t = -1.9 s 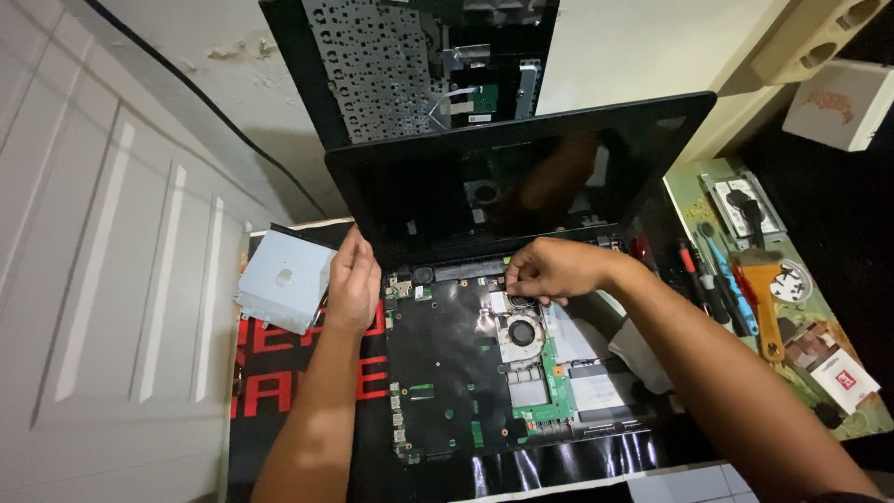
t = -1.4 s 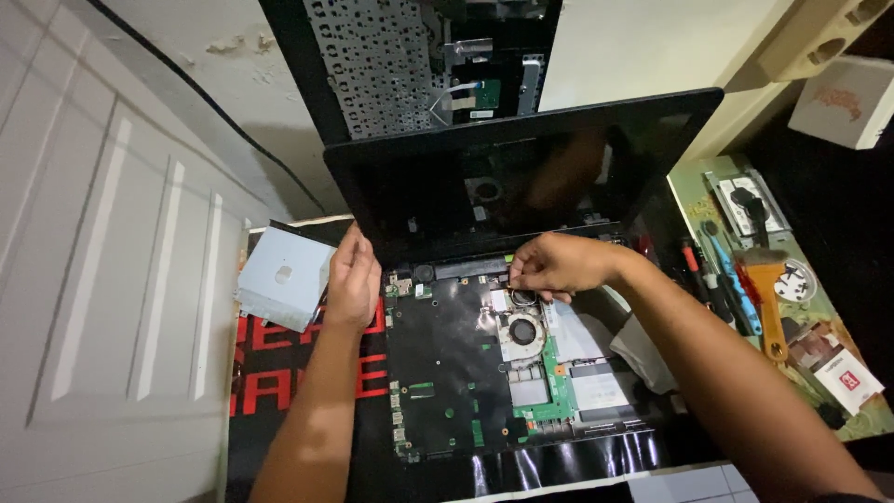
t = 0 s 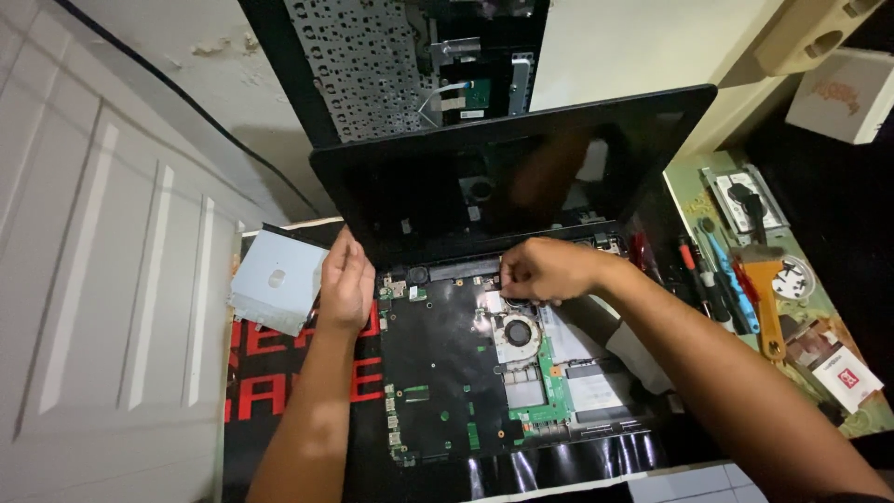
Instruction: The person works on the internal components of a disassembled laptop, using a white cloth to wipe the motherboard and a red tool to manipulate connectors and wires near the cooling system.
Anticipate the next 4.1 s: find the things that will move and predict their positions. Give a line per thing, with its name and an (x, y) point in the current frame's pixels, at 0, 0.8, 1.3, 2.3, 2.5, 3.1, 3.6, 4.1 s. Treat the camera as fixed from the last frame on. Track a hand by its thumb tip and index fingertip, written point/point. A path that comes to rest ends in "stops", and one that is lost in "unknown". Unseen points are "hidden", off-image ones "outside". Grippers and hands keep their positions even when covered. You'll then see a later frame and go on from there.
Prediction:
left hand: (353, 256)/(360, 239) (354, 255)/(359, 231) (353, 255)/(357, 228) (356, 253)/(360, 226) (356, 249)/(362, 222) (359, 251)/(364, 225) (356, 244)/(361, 213) (358, 250)/(364, 231)

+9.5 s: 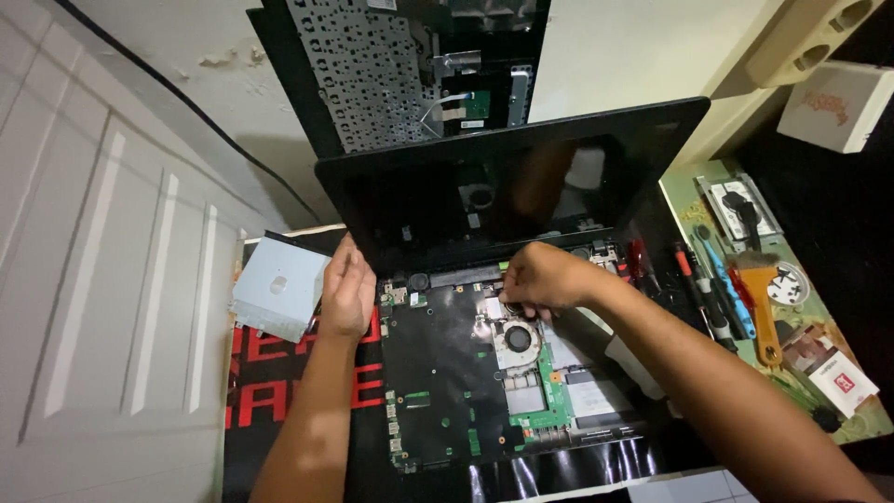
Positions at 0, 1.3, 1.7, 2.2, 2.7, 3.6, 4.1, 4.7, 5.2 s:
left hand: (356, 260)/(363, 238) (356, 263)/(363, 241) (358, 259)/(367, 237) (357, 261)/(366, 243) (359, 257)/(368, 233) (359, 257)/(365, 232) (361, 252)/(367, 218) (359, 261)/(365, 238) (359, 254)/(366, 224)

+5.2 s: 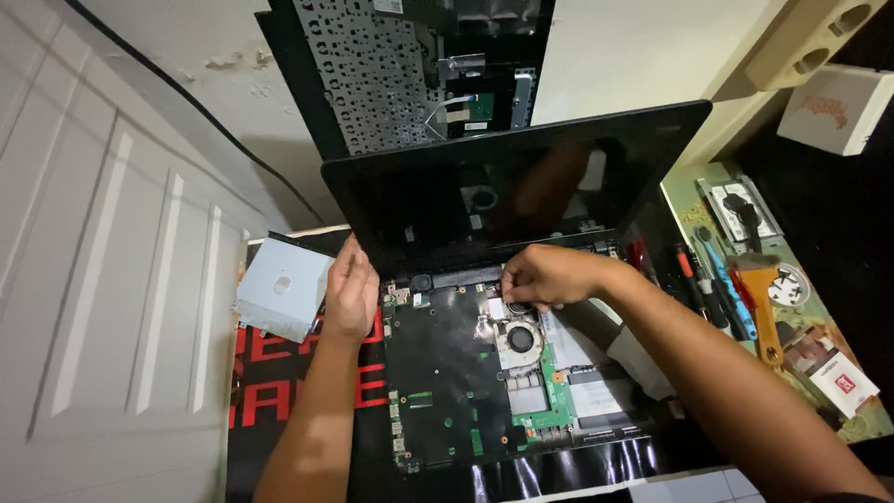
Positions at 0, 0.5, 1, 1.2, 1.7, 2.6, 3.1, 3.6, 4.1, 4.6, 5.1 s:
left hand: (359, 254)/(365, 225) (359, 254)/(367, 223) (360, 257)/(368, 231) (360, 261)/(363, 238) (358, 255)/(366, 225) (360, 258)/(364, 232) (358, 253)/(365, 224) (357, 250)/(368, 220) (356, 259)/(366, 232) (355, 257)/(361, 228) (351, 270)/(356, 247)

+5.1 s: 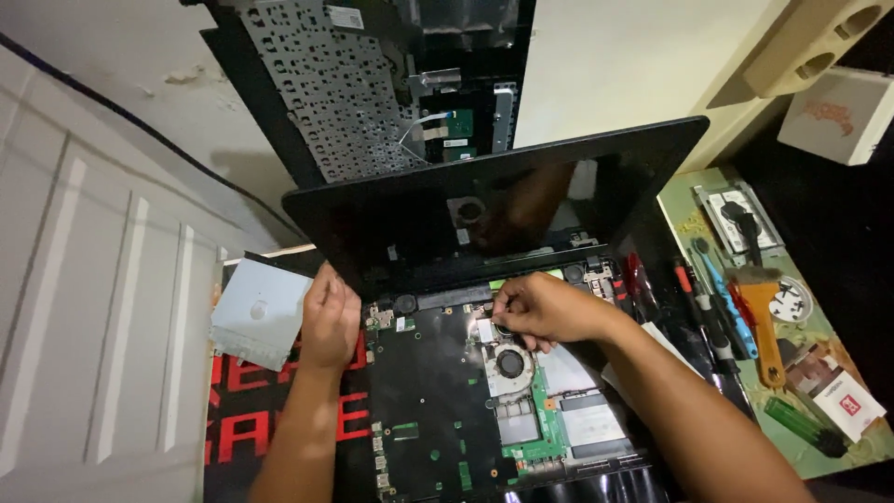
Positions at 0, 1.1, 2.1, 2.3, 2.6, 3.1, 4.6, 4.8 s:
left hand: (333, 291)/(339, 265) (336, 285)/(340, 258) (334, 285)/(340, 256) (335, 279)/(342, 248) (341, 277)/(347, 286) (336, 280)/(346, 252) stops
right hand: (502, 324)/(501, 324) (501, 324)/(501, 324) (509, 297)/(508, 297) (532, 288)/(525, 291) (578, 317)/(563, 312) (531, 329)/(521, 323) (526, 324)/(529, 322) (526, 324)/(528, 321)

